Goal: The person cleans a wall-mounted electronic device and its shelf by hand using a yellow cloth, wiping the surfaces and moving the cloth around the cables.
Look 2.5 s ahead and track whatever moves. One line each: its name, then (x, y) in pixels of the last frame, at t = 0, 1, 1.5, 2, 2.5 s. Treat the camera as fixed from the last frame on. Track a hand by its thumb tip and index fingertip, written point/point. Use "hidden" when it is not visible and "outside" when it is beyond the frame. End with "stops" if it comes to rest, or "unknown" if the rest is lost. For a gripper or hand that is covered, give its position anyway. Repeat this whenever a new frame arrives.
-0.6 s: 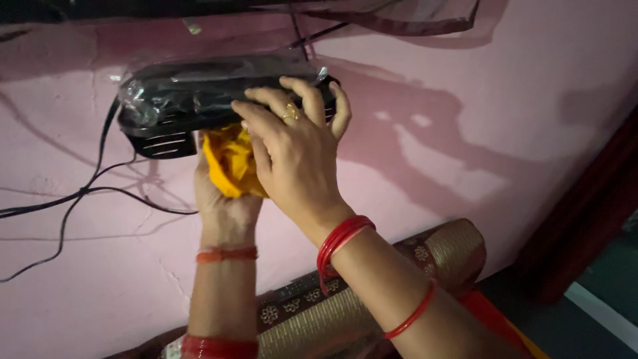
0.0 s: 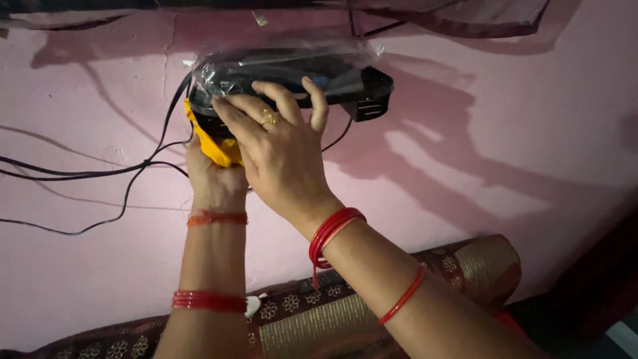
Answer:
yellow cloth: (215, 146) (209, 144) (153, 204) (141, 203) (160, 202)
left hand: (203, 115)/(217, 95) (210, 133)/(204, 113) (221, 146)/(221, 112) (218, 150)/(230, 127) (237, 139)/(242, 113)
right hand: (240, 131)/(219, 99) (250, 121)/(232, 85) (246, 126)/(222, 83) (247, 130)/(222, 85) (250, 122)/(228, 81)

